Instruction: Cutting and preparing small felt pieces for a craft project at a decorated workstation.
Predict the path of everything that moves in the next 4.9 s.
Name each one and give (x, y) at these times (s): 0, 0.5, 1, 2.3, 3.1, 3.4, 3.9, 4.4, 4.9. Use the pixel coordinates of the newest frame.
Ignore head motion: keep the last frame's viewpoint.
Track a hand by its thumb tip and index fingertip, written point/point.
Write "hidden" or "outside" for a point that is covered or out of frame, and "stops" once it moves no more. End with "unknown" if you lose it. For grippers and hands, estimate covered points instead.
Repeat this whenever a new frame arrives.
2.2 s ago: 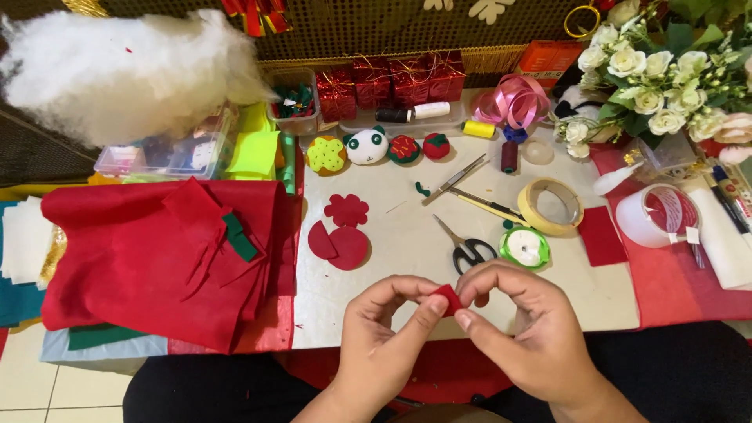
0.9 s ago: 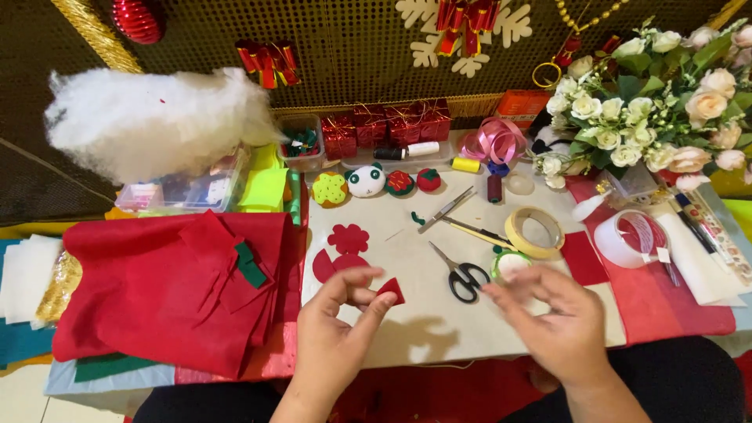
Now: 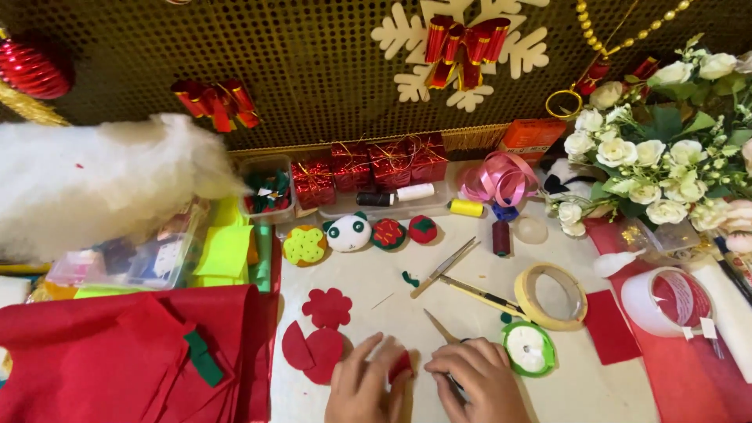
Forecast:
black-handled scissors: (449, 341) (467, 346) (472, 347) (480, 345) (487, 351) stops
red felt circle: (324, 355) (324, 355) (312, 337) (287, 339) stops
metal tweezers: (444, 267) (444, 267) (444, 267) (444, 267) (431, 285) (494, 273) (488, 224) (494, 210) (496, 225)
left hand: (408, 367)/(398, 345) (379, 359)/(379, 331) (322, 348)/(308, 307) (391, 352)/(388, 307) (376, 342)/(380, 327) (377, 345)/(386, 335) stops
right hand: (439, 373)/(430, 369) (472, 372)/(461, 363) (449, 346)/(449, 335) (475, 348)/(477, 325) (457, 277)/(460, 271) (507, 279)/(510, 275) (517, 259)/(493, 254) (484, 220)/(502, 214) (515, 217)/(506, 209)

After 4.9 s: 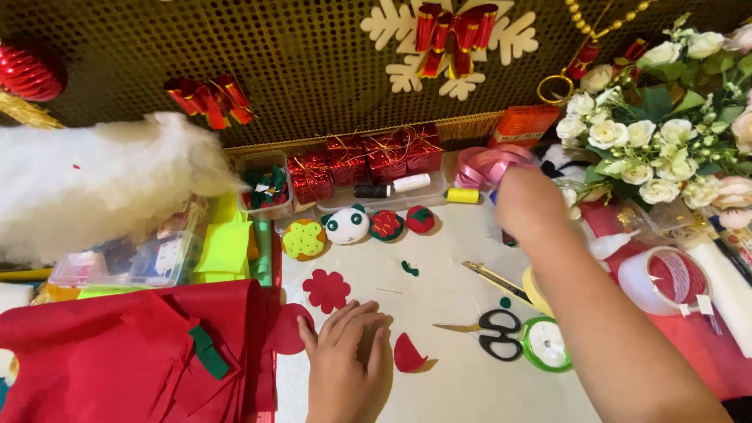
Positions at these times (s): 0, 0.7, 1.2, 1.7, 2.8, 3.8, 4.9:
metal tweezers: (494, 211) (499, 240) (420, 278) (442, 272) (563, 240) (631, 292) (631, 292)
sewing needle: (389, 290) (389, 290) (389, 290) (391, 296) (404, 357) hidden outside
maroon thread spool: (509, 237) (509, 237) (509, 237) (509, 237) (509, 237) outside outside
left hand: (381, 333)/(391, 327) (380, 332)/(389, 327) (380, 331)/(391, 325) (371, 330)/(370, 313) (404, 365)/(404, 358) outside outside
right hand: (512, 203)/(504, 195) (464, 255)/(468, 239) (397, 289)/(403, 291) (415, 284)/(418, 282) (552, 267)/(571, 269) outside/(515, 363) outside

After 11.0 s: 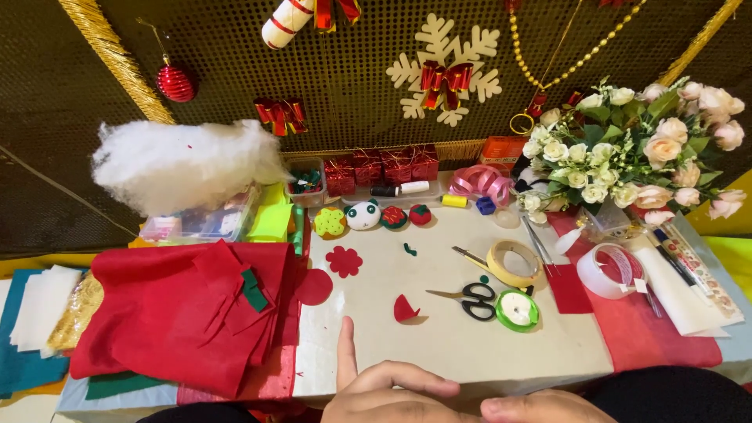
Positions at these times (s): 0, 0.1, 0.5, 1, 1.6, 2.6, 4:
maroon thread spool: hidden hidden hidden hidden (518, 400) (418, 267) (442, 319)
left hand: (446, 408)/outside (442, 406)/outside (465, 415)/outside (444, 401)/outside (464, 376)/(465, 400) (375, 274)/(376, 271) (334, 242)/(337, 243)

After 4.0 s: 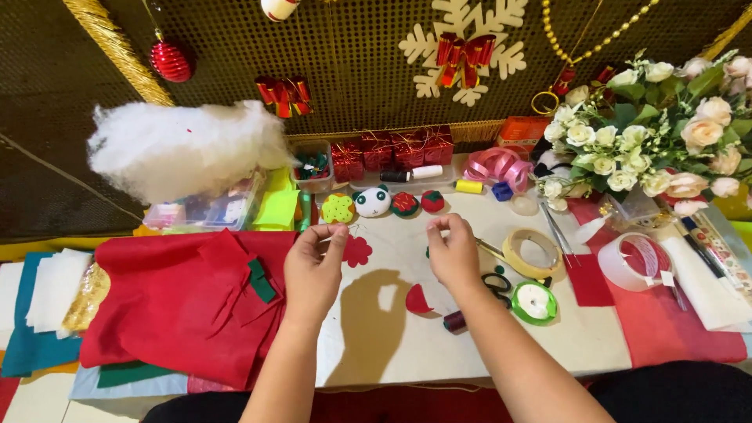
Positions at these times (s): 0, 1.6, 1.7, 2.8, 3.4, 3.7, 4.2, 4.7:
length of thin thread: hidden hidden hidden hidden (391, 233) (384, 242) (406, 250) (449, 287)
left hand: (342, 232)/(345, 233) (354, 239)/(354, 239) (355, 240)/(354, 240) (363, 248)/(362, 247) (350, 237)/(346, 237) (368, 243)/(366, 246) (361, 239)/(367, 239) (425, 273)/(424, 276)

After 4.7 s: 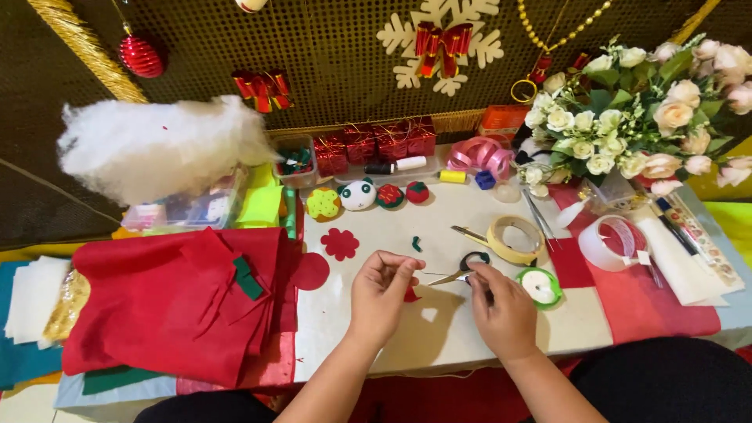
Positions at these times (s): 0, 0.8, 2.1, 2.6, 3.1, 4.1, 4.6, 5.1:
length of thin thread: (435, 274) (349, 224) (343, 218) (345, 226) (355, 240) (358, 233) (362, 236) (355, 227)
left hand: (411, 262)/(410, 264) (301, 219)/(301, 219) (262, 209)/(264, 213) (266, 213)/(237, 189) (223, 214)/(251, 195) (230, 226)/(186, 199) (188, 242)/(121, 207) (117, 259)/(93, 259)
right hand: (474, 281)/(471, 268) (387, 228)/(383, 216) (405, 228)/(402, 227) (408, 238)/(406, 235) (414, 248)/(413, 247) (413, 244)/(411, 243) (428, 243)/(424, 242) (406, 245)/(402, 246)

